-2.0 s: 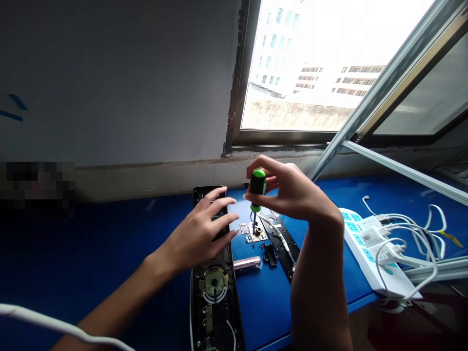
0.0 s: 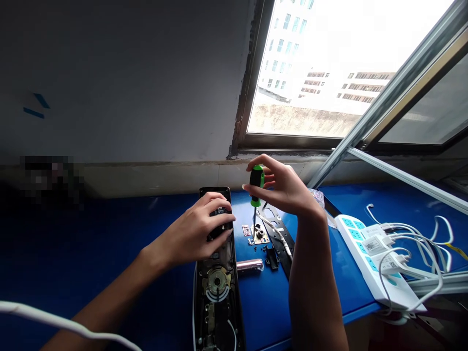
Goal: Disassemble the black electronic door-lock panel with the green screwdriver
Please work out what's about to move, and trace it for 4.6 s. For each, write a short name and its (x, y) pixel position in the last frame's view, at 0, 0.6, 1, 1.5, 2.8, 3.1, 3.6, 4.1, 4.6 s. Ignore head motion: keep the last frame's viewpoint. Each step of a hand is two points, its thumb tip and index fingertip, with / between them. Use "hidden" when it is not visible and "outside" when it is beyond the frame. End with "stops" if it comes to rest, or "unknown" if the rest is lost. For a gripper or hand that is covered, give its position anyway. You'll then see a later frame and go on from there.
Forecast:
green and black screwdriver: (257, 188) (250, 169) (248, 169) (251, 168) (249, 167) (249, 160) (247, 157) (237, 159) (232, 163)
left hand: (230, 230)/(238, 222) (216, 225)/(220, 220) (214, 221)/(218, 217) (213, 220)/(221, 209) (215, 222)/(226, 203) (214, 219)/(225, 196) (217, 215)/(223, 189) (220, 214)/(221, 194) (223, 216)/(223, 196)
right hand: (248, 190)/(250, 176) (243, 160)/(259, 142) (241, 160)/(256, 143) (243, 157)/(260, 141) (240, 166)/(258, 137) (236, 175)/(259, 116) (238, 170)/(259, 115) (231, 175)/(236, 130) (228, 175)/(228, 135)

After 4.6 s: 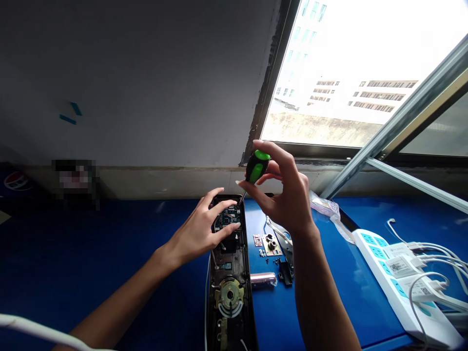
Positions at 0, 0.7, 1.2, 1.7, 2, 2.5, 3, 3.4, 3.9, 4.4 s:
green and black screwdriver: (254, 173) (257, 176) (259, 181) (256, 178) (257, 177) (258, 181) (256, 180) (261, 178) (283, 197) (267, 203)
left hand: (237, 225)/(237, 203) (237, 226)/(238, 205) (236, 226)/(238, 205) (236, 226)/(238, 206) (237, 226)/(239, 205) (236, 226)/(238, 205) (236, 226)/(238, 206) (236, 226)/(238, 207) (239, 226)/(243, 210) (253, 243)/(257, 234)
right hand: (248, 184)/(253, 145) (266, 173)/(261, 145) (261, 176)/(260, 153) (267, 174)/(259, 146) (266, 175)/(258, 146) (255, 182)/(253, 154) (252, 189)/(250, 158) (253, 187)/(259, 156) (273, 204)/(276, 182) (261, 210)/(263, 197)

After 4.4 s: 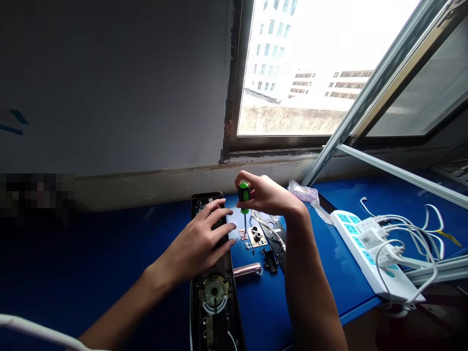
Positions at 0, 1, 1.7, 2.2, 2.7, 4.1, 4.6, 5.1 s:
green and black screwdriver: (244, 198) (234, 175) (223, 182) (217, 181) (210, 182) (178, 203) (171, 203) (172, 204)
left hand: (233, 238)/(238, 229) (204, 231)/(208, 222) (203, 231)/(203, 229) (204, 234)/(204, 219) (198, 242)/(200, 218) (201, 239)/(203, 212) (199, 234)/(203, 212) (198, 232)/(203, 214)
right hand: (239, 206)/(240, 192) (220, 174)/(240, 150) (213, 192)/(223, 156) (211, 198)/(214, 136) (207, 201)/(206, 151) (179, 209)/(158, 186) (189, 200)/(156, 178) (187, 202)/(156, 182)

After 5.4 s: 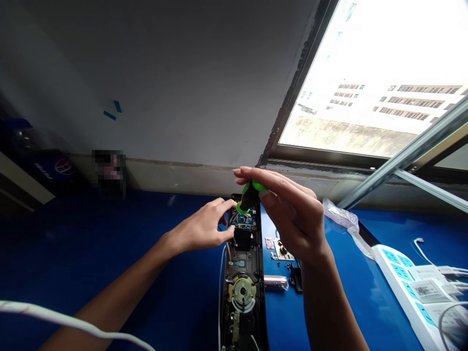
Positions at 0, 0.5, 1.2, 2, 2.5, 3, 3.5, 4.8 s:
green and black screwdriver: (248, 197) (250, 198) (244, 197) (244, 203) (246, 204) (245, 205) (249, 201) (250, 186)
left hand: (236, 228)/(240, 214) (234, 228)/(241, 211) (235, 227)/(241, 213) (238, 230)/(245, 208) (239, 232)/(244, 210) (238, 235)/(247, 213) (239, 235)/(245, 213) (230, 220)/(238, 200)
right hand: (260, 197)/(243, 174) (249, 205)/(243, 179) (246, 207)/(233, 180) (244, 212)/(232, 185) (245, 214)/(233, 188) (245, 214)/(237, 192) (244, 211)/(238, 186) (245, 194)/(246, 163)

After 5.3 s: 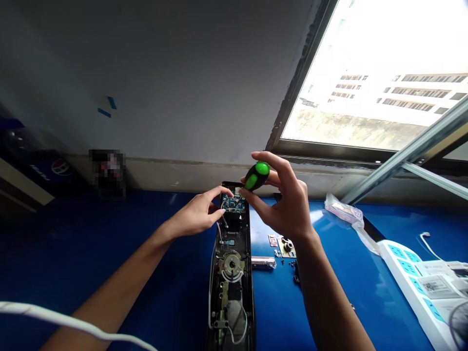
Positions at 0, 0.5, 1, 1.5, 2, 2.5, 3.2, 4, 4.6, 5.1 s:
green and black screwdriver: (254, 179) (264, 187) (305, 200) (266, 245) (268, 259) (263, 257) stops
left hand: (228, 211)/(235, 196) (236, 211)/(242, 199) (253, 236)/(260, 223) (258, 245)/(264, 231) (255, 235)/(262, 227) (232, 212)/(236, 210) (237, 196)/(242, 190) (240, 200)/(245, 198) stops
right hand: (248, 191)/(253, 156) (252, 199)/(263, 174) (288, 200)/(304, 183) (262, 242)/(263, 233) (255, 241)/(257, 231) (242, 227)/(243, 221) (249, 214)/(248, 213) (252, 221)/(247, 221) (252, 221)/(247, 222) (251, 219)/(250, 218)

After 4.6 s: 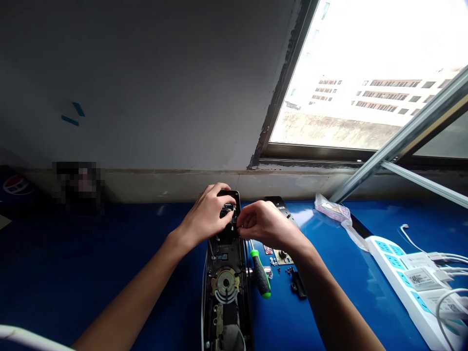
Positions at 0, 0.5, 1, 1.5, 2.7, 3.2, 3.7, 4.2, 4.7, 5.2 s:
left hand: (231, 210)/(237, 207) (232, 210)/(237, 206) (233, 209)/(238, 206) (231, 215)/(237, 209) (230, 244)/(235, 240) (238, 272)/(249, 279) (237, 307)/(249, 331) (237, 305)/(250, 334) (224, 257)/(234, 262) (216, 234)/(225, 234)
right hand: (246, 232)/(240, 234) (244, 230)/(242, 229) (240, 221)/(246, 220) (244, 232)/(243, 222) (246, 260)/(252, 239) (246, 285)/(251, 265) outside/(256, 324) outside/(252, 335) (244, 266)/(254, 254) (240, 243)/(244, 230)

